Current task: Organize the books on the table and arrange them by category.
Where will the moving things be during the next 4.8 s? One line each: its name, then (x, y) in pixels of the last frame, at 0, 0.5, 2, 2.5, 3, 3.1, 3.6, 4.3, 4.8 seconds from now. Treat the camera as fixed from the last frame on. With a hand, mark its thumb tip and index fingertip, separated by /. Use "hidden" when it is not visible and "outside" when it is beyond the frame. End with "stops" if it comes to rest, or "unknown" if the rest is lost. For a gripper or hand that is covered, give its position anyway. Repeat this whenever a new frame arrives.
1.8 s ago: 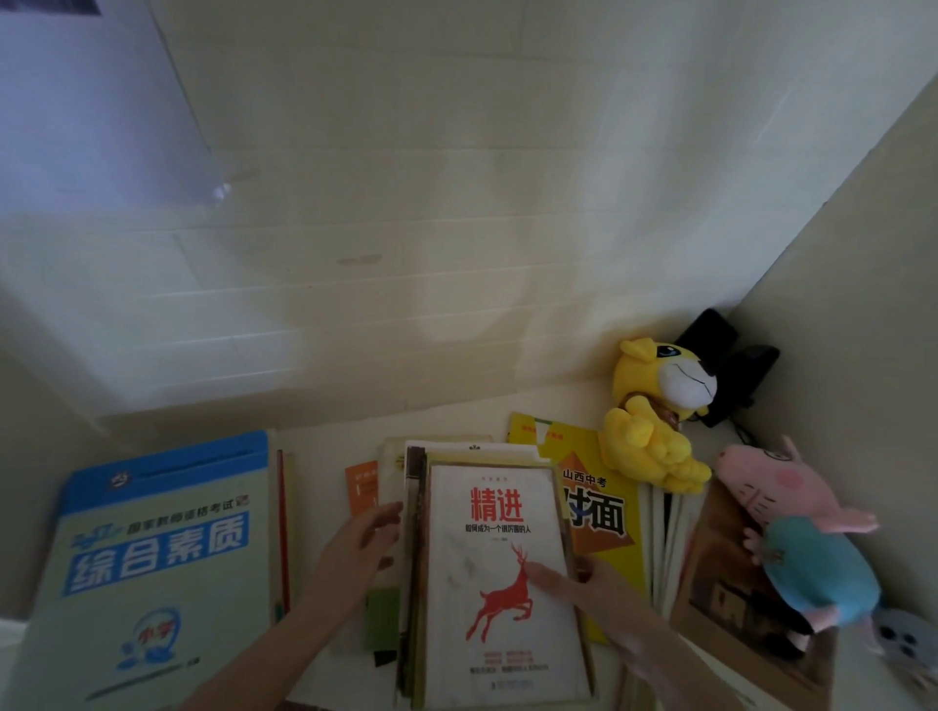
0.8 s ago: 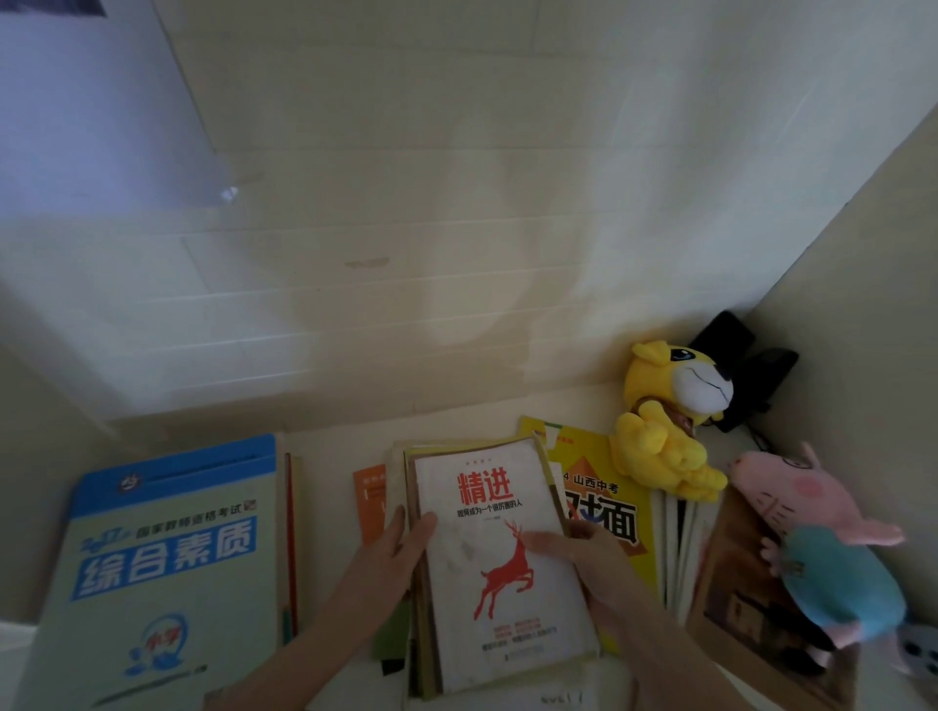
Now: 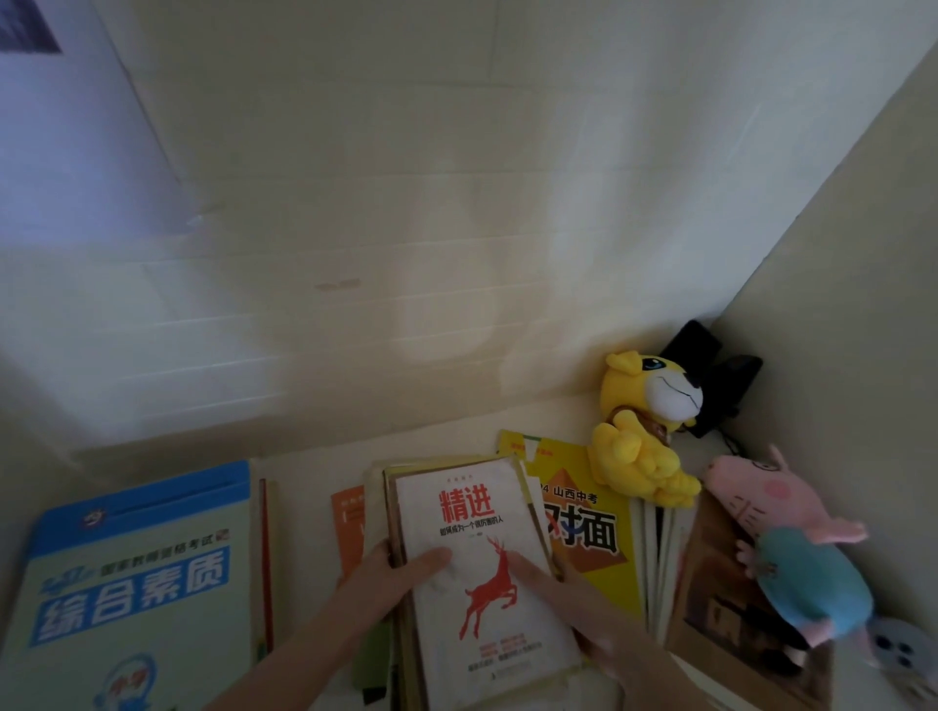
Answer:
stack of books topped by a white red-deer book: (481, 581) (493, 586) (541, 532) (543, 533) (540, 536) (543, 535) (529, 515) (523, 527) (532, 543)
left hand: (465, 547)/(441, 544) (465, 558)/(420, 537) (495, 597)/(446, 464) (508, 605)/(444, 470) (492, 591)/(449, 478) (497, 588)/(451, 474) (500, 582)/(456, 468) (481, 615)/(443, 498) (488, 631)/(446, 458)
right hand: (501, 570)/(521, 542) (510, 559)/(534, 515) (547, 667)/(558, 570) (504, 628)/(525, 587) (532, 625)/(602, 573) (528, 641)/(586, 594) (484, 611)/(561, 546) (540, 623)/(551, 518) (540, 651)/(538, 561)

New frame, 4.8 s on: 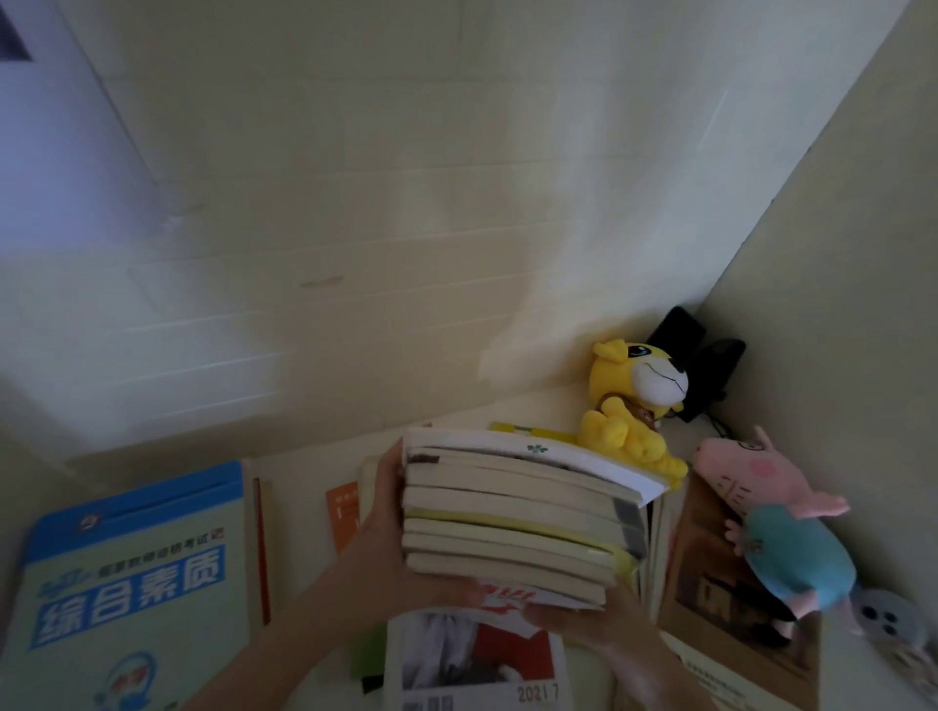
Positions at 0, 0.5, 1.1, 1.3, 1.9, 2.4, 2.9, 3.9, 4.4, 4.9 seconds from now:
stack of books topped by a white red-deer book: (517, 525) (511, 525) (483, 585) (483, 587) (483, 589) (480, 591) (495, 588) (594, 551) stops
brown magazine with village houses cover: (727, 598) (727, 598) (727, 598) (727, 598) (727, 598) (727, 598) (727, 598) (727, 598) (727, 598) (751, 588)
left hand: (475, 609)/(428, 443) (484, 521)/(444, 483) (454, 553)/(427, 559) (454, 553)/(405, 554) (461, 558)/(439, 567) (458, 551)/(428, 541) (468, 535)/(393, 527) (583, 502)/(511, 513) (579, 516)/(542, 472) (593, 559)/(532, 480)
right hand: (527, 627)/(527, 545) (548, 546)/(550, 486) (508, 556)/(510, 557) (502, 553)/(510, 545) (515, 556)/(538, 539) (509, 559)/(502, 561) (525, 561)/(508, 562) (614, 513)/(601, 531) (721, 550)/(715, 543) (764, 639)/(782, 676)

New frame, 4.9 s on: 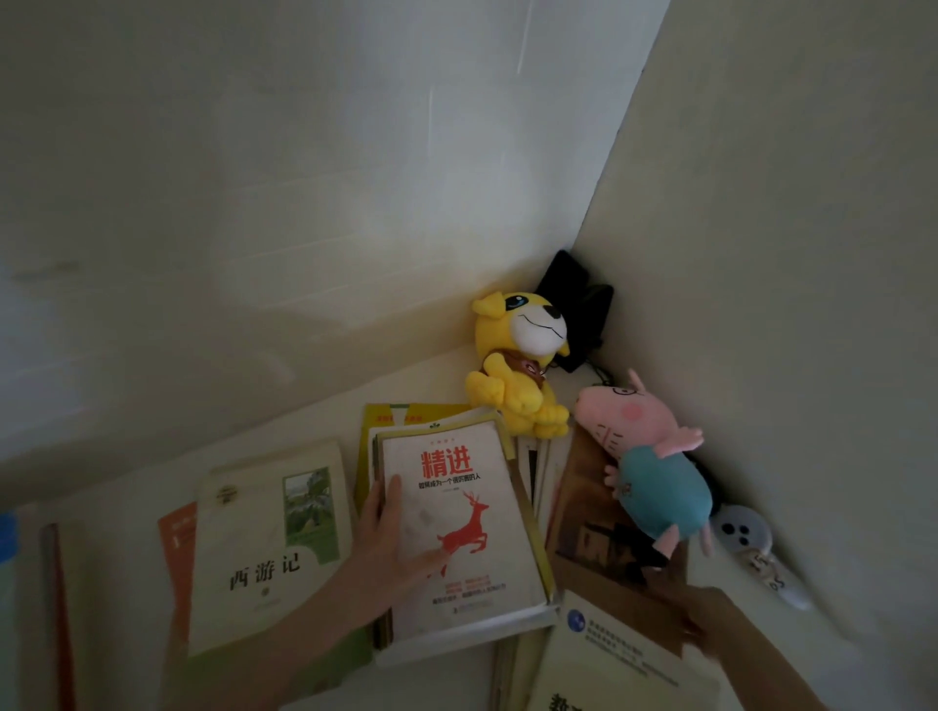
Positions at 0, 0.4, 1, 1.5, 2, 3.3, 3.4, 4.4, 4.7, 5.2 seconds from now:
stack of books topped by a white red-deer book: (460, 528) (421, 573) stops
brown magazine with village houses cover: (616, 535) (619, 536) (650, 503) (675, 478) (749, 416) (534, 541) (555, 535) (552, 545) (487, 538) (496, 451)
bundle of white magazines with pink blossom cover: (551, 481) (548, 481) (562, 531) (627, 591) (677, 559) (408, 533) (425, 539) (415, 546) (383, 506) (400, 314)
pink pig plush with teal shirt: (648, 462) (646, 456) (602, 421) (595, 406) (572, 367) (608, 386) stops
left hand: (451, 543)/(389, 467) (464, 550)/(391, 471) (458, 566)/(390, 467) (456, 559)/(391, 469) (445, 537)/(396, 471) (435, 522)/(433, 529) (432, 522)/(426, 525) (428, 522)/(416, 510) (417, 514)/(415, 488) (459, 481)/(459, 427)
right hand: (637, 576)/(655, 605) (643, 593)/(645, 582) (663, 543)/(707, 505) (692, 511)/(749, 463) (807, 442)/(848, 375) (563, 588)/(586, 520) (596, 573)/(612, 515) (593, 592)/(602, 531) (530, 609)/(543, 517) (546, 450)/(535, 405)

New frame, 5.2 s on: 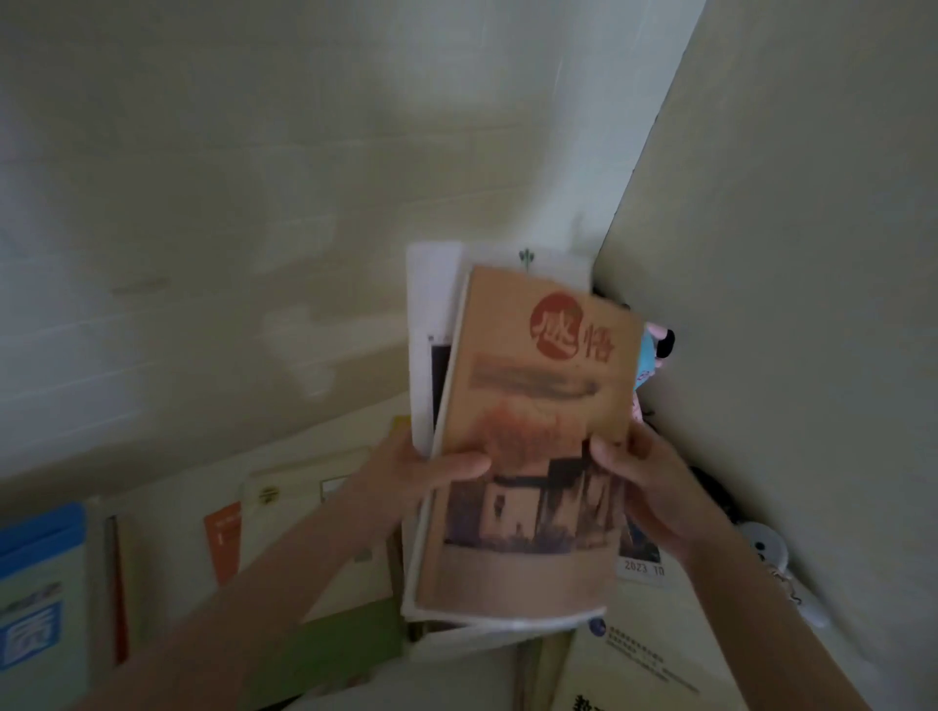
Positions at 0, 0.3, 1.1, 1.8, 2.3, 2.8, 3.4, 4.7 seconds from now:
stack of books topped by a white red-deer book: (484, 636) (484, 636) (484, 636) (484, 636) (484, 636) (484, 636) (456, 525) (484, 536)
brown magazine with village houses cover: (532, 447) (525, 421) (523, 424) (513, 427) (332, 486) (296, 584) (289, 580) (289, 580)
bundle of white magazines with pink blossom cover: (437, 330) (507, 279) (542, 316) (527, 317) hidden hidden hidden hidden
left hand: (500, 473)/(499, 426) (466, 448)/(450, 371) (469, 441)/(413, 345) (439, 441)/(412, 357) (279, 486)/(206, 392) (250, 589)/(184, 523) (414, 515)/(400, 489) (467, 509)/(466, 523)
right hand: (577, 448)/(562, 412) (555, 444)/(595, 385) (557, 462)/(636, 386) (556, 459)/(617, 398) (383, 479)/(428, 399) (343, 496)/(344, 517) (503, 505)/(535, 494) (531, 551)/(527, 533)

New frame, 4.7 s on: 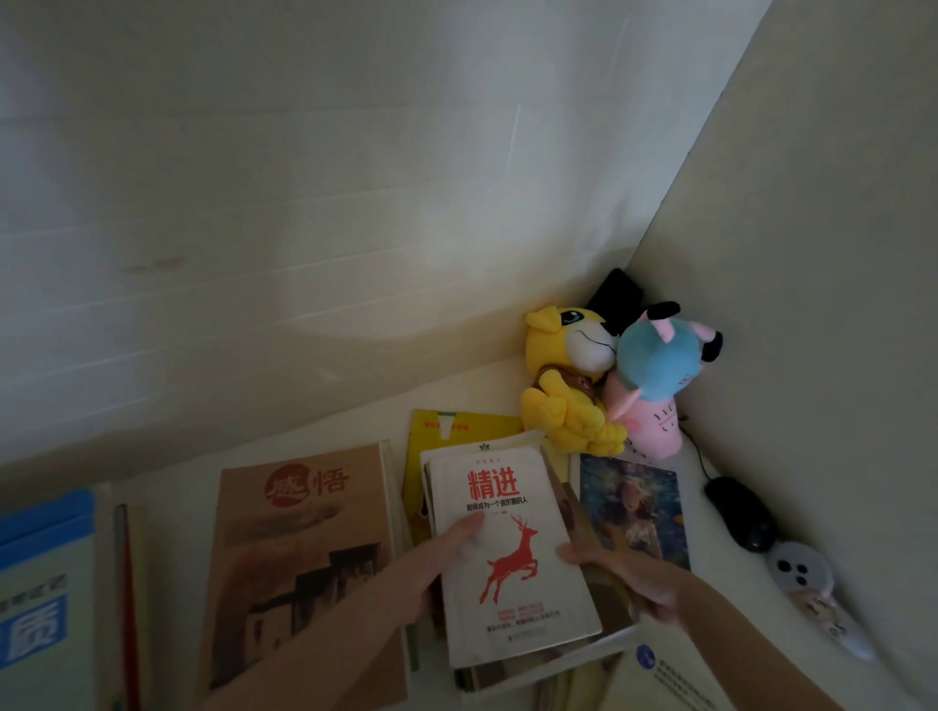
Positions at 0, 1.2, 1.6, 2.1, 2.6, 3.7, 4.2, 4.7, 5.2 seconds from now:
stack of cream education textbooks: (660, 682) (660, 682) (660, 682) outside outside outside outside (765, 710) (765, 710)
left hand: (493, 518)/(490, 531) (489, 546)/(487, 546) (484, 634)/(478, 637) unknown
right hand: (564, 572)/(555, 545) (630, 563)/(628, 551) (658, 696)/(745, 641) unknown

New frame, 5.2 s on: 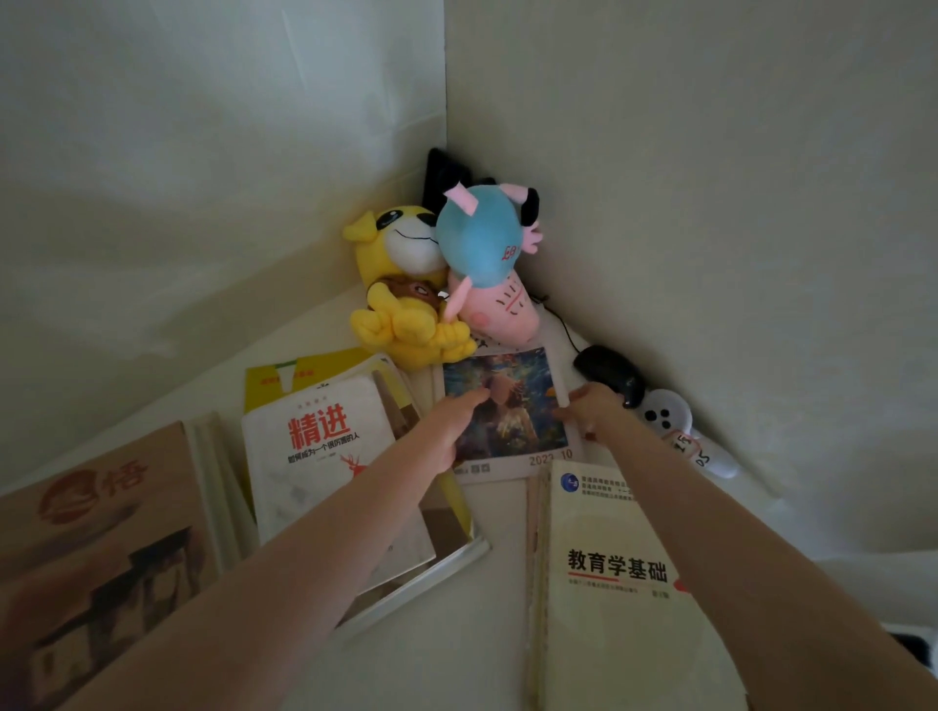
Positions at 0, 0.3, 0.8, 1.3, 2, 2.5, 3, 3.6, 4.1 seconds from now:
brown magazine with village houses cover: (100, 579) (100, 579) (100, 579) (100, 579) (100, 579) (156, 584) (117, 506) (98, 586) (98, 606)
Reader magazine with blue girl-portrait cover: (504, 403) (505, 403) (540, 392) (536, 423) (49, 593) outside outside (4, 643) outside
left hand: (490, 390)/(485, 406) (496, 392)/(490, 405) (510, 423)/(481, 376) (479, 429)/(469, 349) outside outside outside (13, 697)/outside outside
right hand: (543, 410)/(572, 404) (552, 404)/(567, 392) (593, 381)/(593, 350) (610, 460)/(596, 392) (154, 574)/(146, 515) (109, 635)/(223, 502) (161, 467)/(167, 440) (144, 552)/(167, 518) (177, 579)/(203, 520)

